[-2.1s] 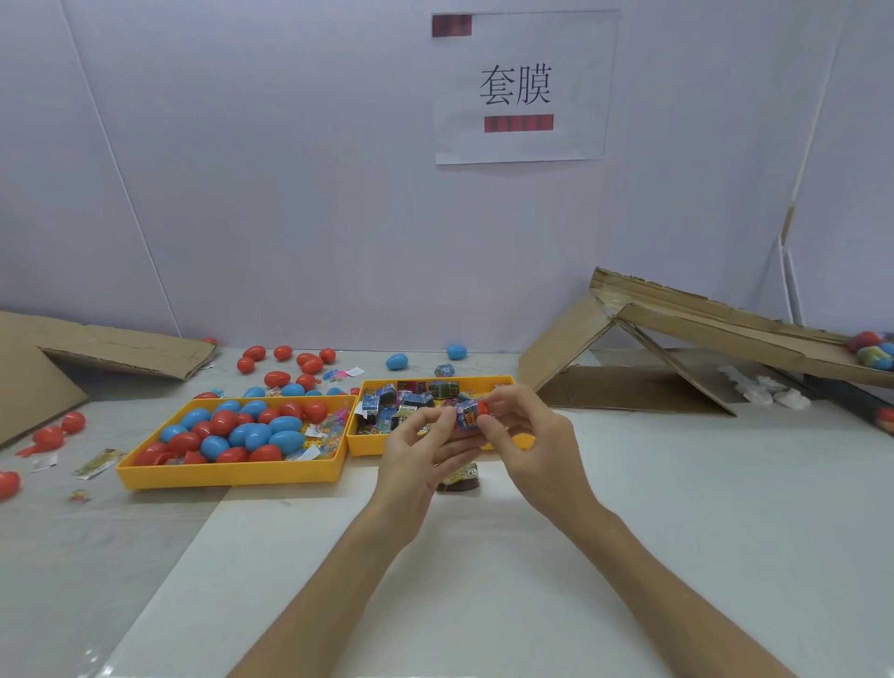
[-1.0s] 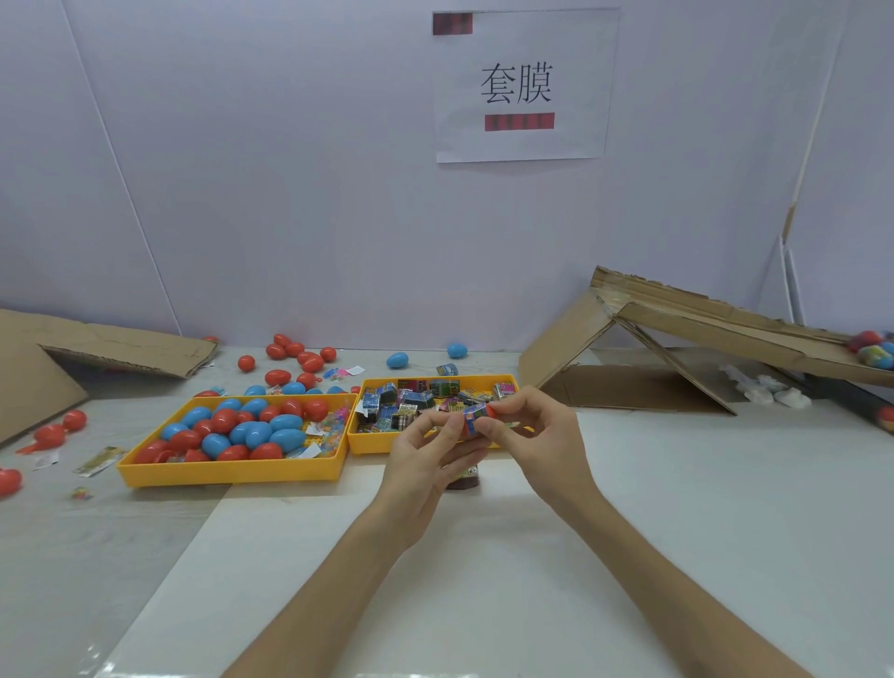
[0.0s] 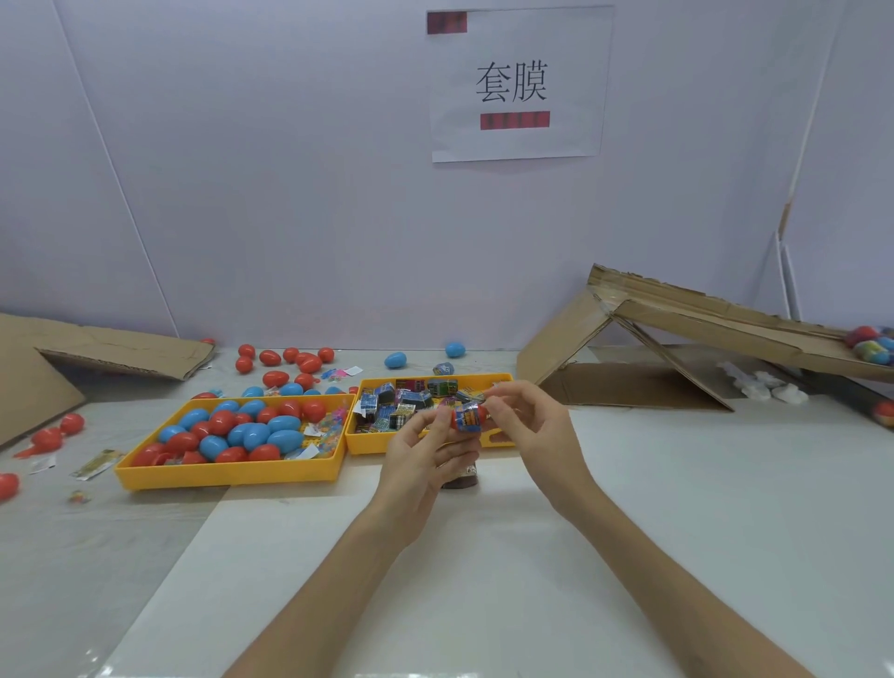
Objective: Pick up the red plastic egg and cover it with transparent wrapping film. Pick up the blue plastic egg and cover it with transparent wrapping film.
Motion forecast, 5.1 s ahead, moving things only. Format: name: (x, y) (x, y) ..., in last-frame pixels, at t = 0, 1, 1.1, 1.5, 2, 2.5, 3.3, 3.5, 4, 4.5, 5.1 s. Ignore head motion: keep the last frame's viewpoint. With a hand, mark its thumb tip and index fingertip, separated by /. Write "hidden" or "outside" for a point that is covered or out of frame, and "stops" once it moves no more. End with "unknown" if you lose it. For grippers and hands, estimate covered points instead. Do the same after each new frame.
red plastic egg with printed film: (469, 415) (732, 306) (732, 306) hidden hidden hidden hidden hidden hidden hidden hidden
blue plastic egg: (285, 442) (285, 442) (285, 442) (285, 442) (285, 442) (285, 442) (285, 442) (309, 432) (382, 400) (422, 453) (424, 458)
yellow printed film sleeve: hidden hidden hidden hidden hidden hidden (492, 438) (486, 439) (482, 419) (464, 447) (452, 449)
left hand: (451, 405)/(462, 411) (439, 443)/(438, 415) (439, 444)/(439, 415) (432, 438)/(435, 416) (468, 470)/(477, 437) (464, 475)/(475, 446) (348, 418)/(358, 389) (291, 441)/(299, 418) (394, 399)/(408, 385) (456, 442)/(466, 451) (455, 442)/(459, 448)
right hand: (487, 401)/(485, 399) (555, 368)/(545, 359) (542, 389)/(529, 382) (462, 471)/(457, 463) (478, 468)/(464, 461) (475, 468)/(467, 465) (500, 425)/(500, 433) (492, 426)/(494, 432) (480, 418)/(481, 419) (458, 448)/(450, 431) (451, 435)/(464, 440)

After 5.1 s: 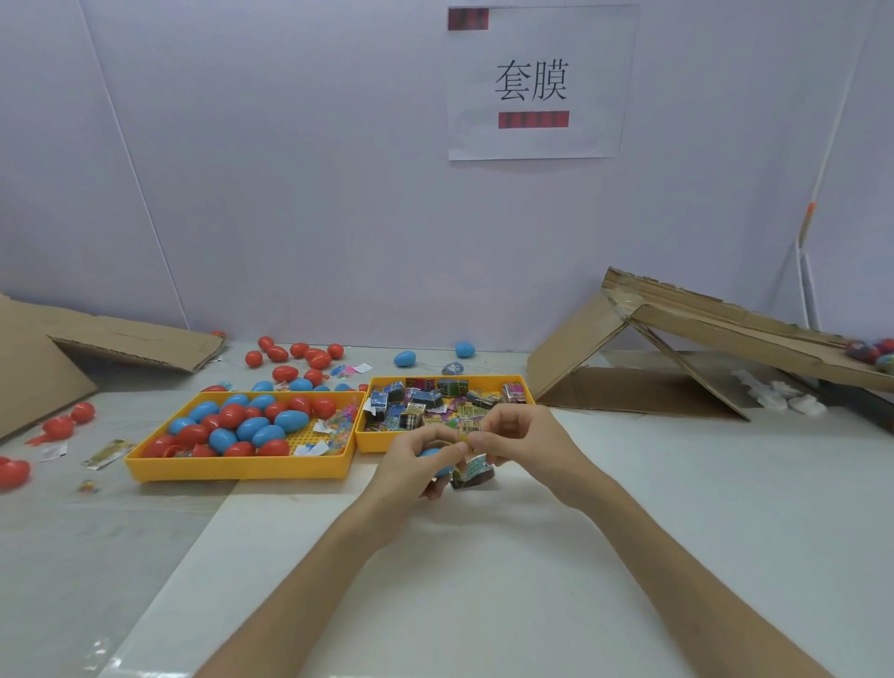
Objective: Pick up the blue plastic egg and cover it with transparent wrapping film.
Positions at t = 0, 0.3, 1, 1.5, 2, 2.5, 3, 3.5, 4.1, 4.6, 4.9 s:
blue plastic egg: (437, 459) (441, 466) (452, 440) (456, 440) (457, 442) (456, 444) (456, 446) (454, 445) (446, 453) (446, 455) (452, 443)
yellow printed film sleeve: (464, 450) (469, 434) (475, 415) (472, 415) (474, 418) (473, 419) (472, 423) (466, 429) (461, 446) (459, 448) (465, 443)
left hand: (468, 443)/(471, 449) (460, 435)/(466, 448) (454, 423)/(461, 424) (449, 416)/(465, 423) (451, 417)/(470, 422) (448, 419)/(465, 420) (451, 423)/(472, 424) (448, 421)/(462, 421) (447, 424)/(458, 433) (451, 421)/(452, 445) (451, 425)/(457, 431)
right hand: (464, 437)/(477, 441) (474, 429)/(473, 423) (481, 428)/(478, 403) (485, 416)/(476, 402) (485, 420)/(476, 404) (480, 425)/(470, 404) (479, 426)/(469, 407) (474, 430)/(467, 414) (463, 442)/(461, 440) (459, 442)/(458, 441) (468, 436)/(465, 434)

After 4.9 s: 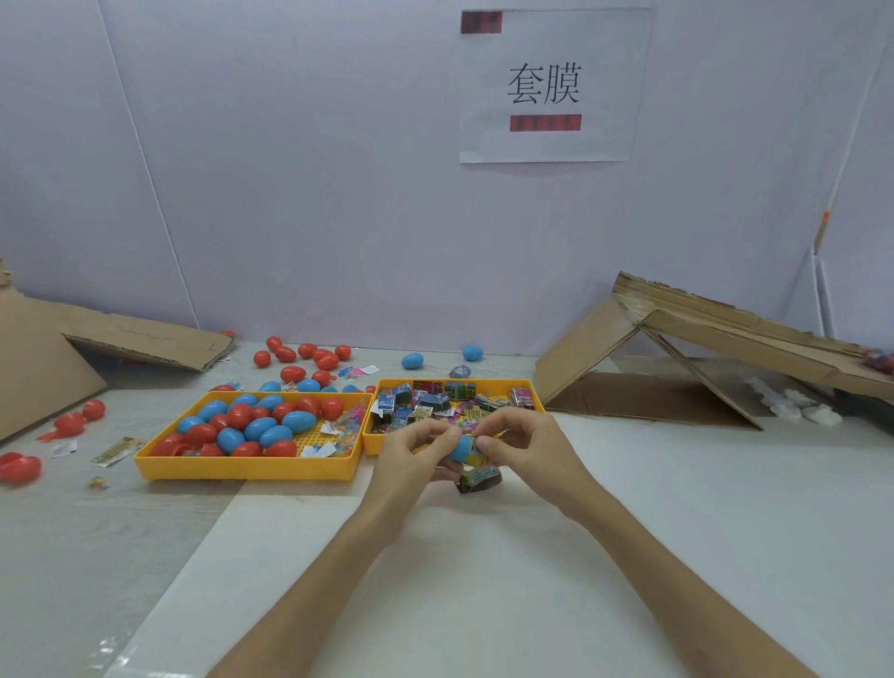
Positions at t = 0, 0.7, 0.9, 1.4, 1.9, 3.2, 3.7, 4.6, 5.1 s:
blue plastic egg: (461, 447) (464, 442) (461, 443) (461, 445) (462, 445) (469, 434) (467, 438) (458, 421) (460, 424)
yellow printed film sleeve: (474, 447) (478, 448) (478, 449) (478, 450) (476, 450) (473, 428) (470, 431) (453, 408) (453, 410)
left hand: (459, 429)/(465, 435) (469, 437)/(471, 424) (467, 436)/(469, 424) (469, 438)/(471, 425) (472, 440)/(477, 425) (463, 429)/(466, 415) (463, 437)/(463, 425) (451, 420)/(469, 417) (453, 418)/(473, 423)
right hand: (477, 440)/(474, 438) (482, 434)/(480, 434) (482, 431)/(479, 432) (477, 434)/(476, 433) (475, 437)/(474, 434) (474, 433)/(474, 405) (471, 439)/(473, 410) (467, 436)/(466, 403) (468, 438)/(466, 408)

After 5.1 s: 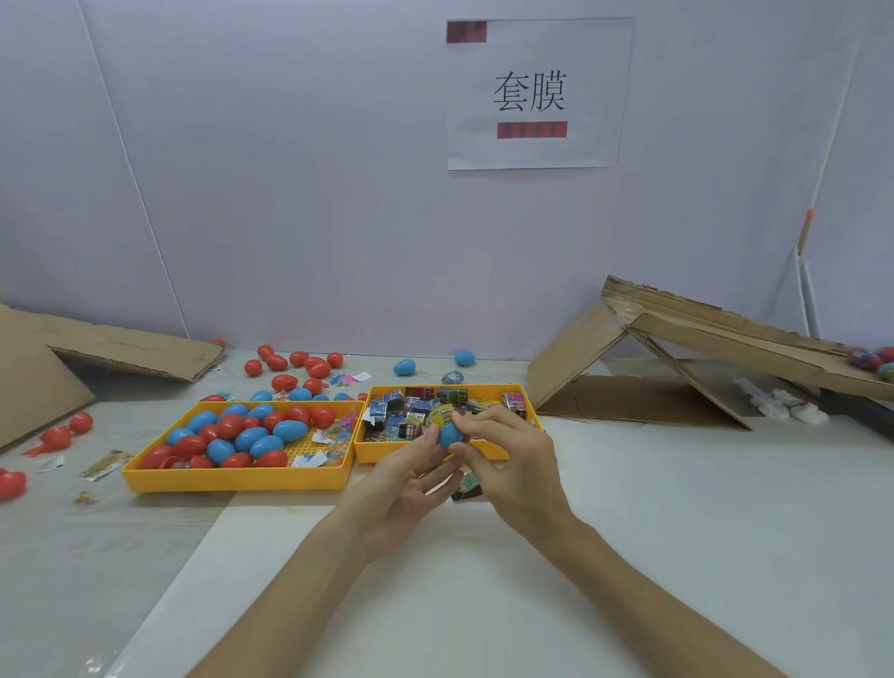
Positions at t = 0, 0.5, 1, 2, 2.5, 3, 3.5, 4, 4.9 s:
left hand: (443, 425)/(463, 429) (444, 423)/(463, 422) (448, 431)/(466, 425) (451, 433)/(471, 433) (442, 418)/(476, 421) (452, 422)/(482, 431) (449, 425)/(458, 419) (443, 427)/(455, 412) (455, 442)/(447, 422)
right hand: (458, 444)/(456, 415) (458, 442)/(449, 404) (462, 440)/(454, 403) (466, 445)/(466, 411) (455, 444)/(458, 404) (467, 439)/(466, 413) (463, 433)/(461, 401) (466, 430)/(462, 419) (466, 435)/(464, 433)

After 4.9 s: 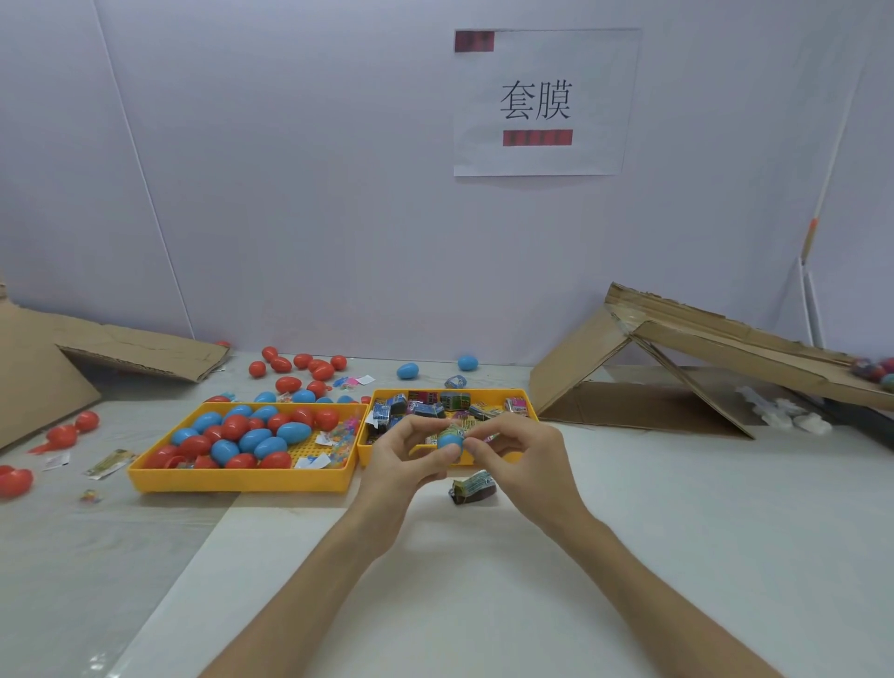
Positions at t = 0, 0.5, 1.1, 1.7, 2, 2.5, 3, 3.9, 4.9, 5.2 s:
blue plastic egg: (450, 442) (457, 450) (459, 452) (454, 438) (457, 441) (461, 445) (463, 448) (469, 432) hidden hidden
stack of printed film sleeves: (472, 488) (472, 488) (472, 488) (472, 488) (472, 488) (472, 488) (472, 488) (472, 488) (463, 474) (469, 466)
yellow printed film sleeve: (450, 435) (458, 441) (459, 444) (454, 438) (456, 441) (461, 443) (463, 445) (469, 432) hidden hidden
left hand: (459, 446)/(451, 427) (468, 459)/(455, 427) (471, 459)/(472, 431) (454, 450)/(454, 410) (461, 451)/(458, 410) (461, 458)/(463, 417) (461, 460)/(467, 420) (429, 443)/(448, 433) (458, 482)/(465, 459) (463, 466)/(461, 439)
right hand: (469, 440)/(468, 437) (473, 446)/(477, 452) (471, 455)/(477, 456) (470, 433)/(472, 428) (468, 437)/(469, 435) (474, 439)/(471, 444) (476, 440)/(474, 445) (486, 425)/(477, 420) (491, 469)/(477, 459) (486, 467)/(475, 451)

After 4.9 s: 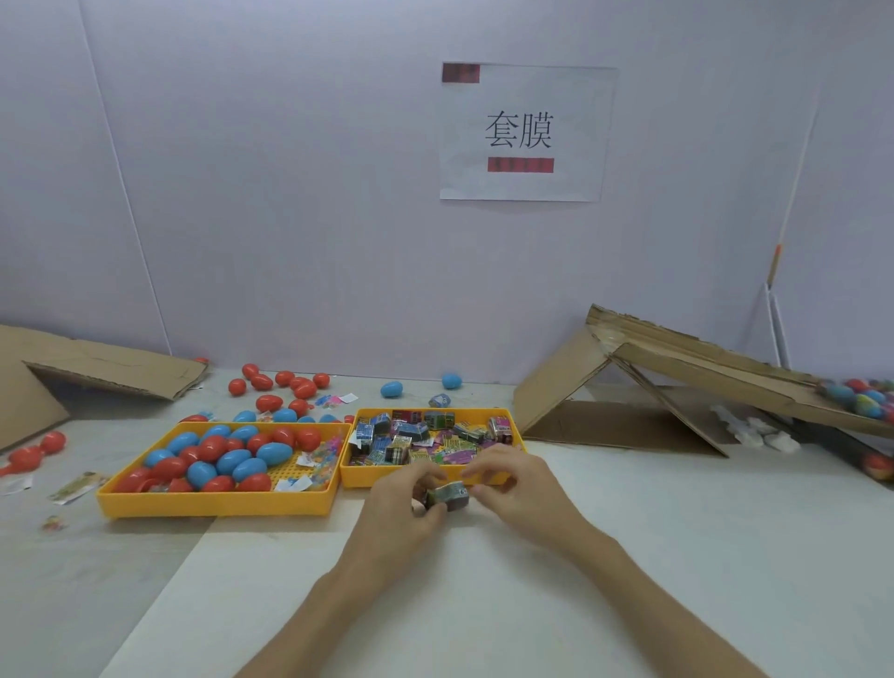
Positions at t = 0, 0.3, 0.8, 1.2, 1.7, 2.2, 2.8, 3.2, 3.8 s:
stack of printed film sleeves: (447, 496) (453, 488) (452, 486) (454, 490) (441, 487) (459, 515) stops
green printed film sleeve: hidden hidden hidden (454, 482) (477, 464) (469, 474) (464, 490) (463, 485) (459, 493)
left hand: (442, 504)/(450, 481) (447, 488)/(445, 460) (443, 484)/(436, 457) (444, 489)/(440, 468) (433, 484)/(431, 472) (459, 498)/(456, 464) (457, 483)/(465, 490) (452, 482)/(459, 476) (451, 502)/(451, 504)
right hand: (476, 490)/(461, 480) (470, 488)/(459, 472) (469, 488)/(461, 477) (475, 493)/(466, 486) (478, 480)/(485, 479) (482, 481)/(476, 477) (470, 476)/(470, 480) (471, 472)/(457, 469) (463, 484)/(453, 461)

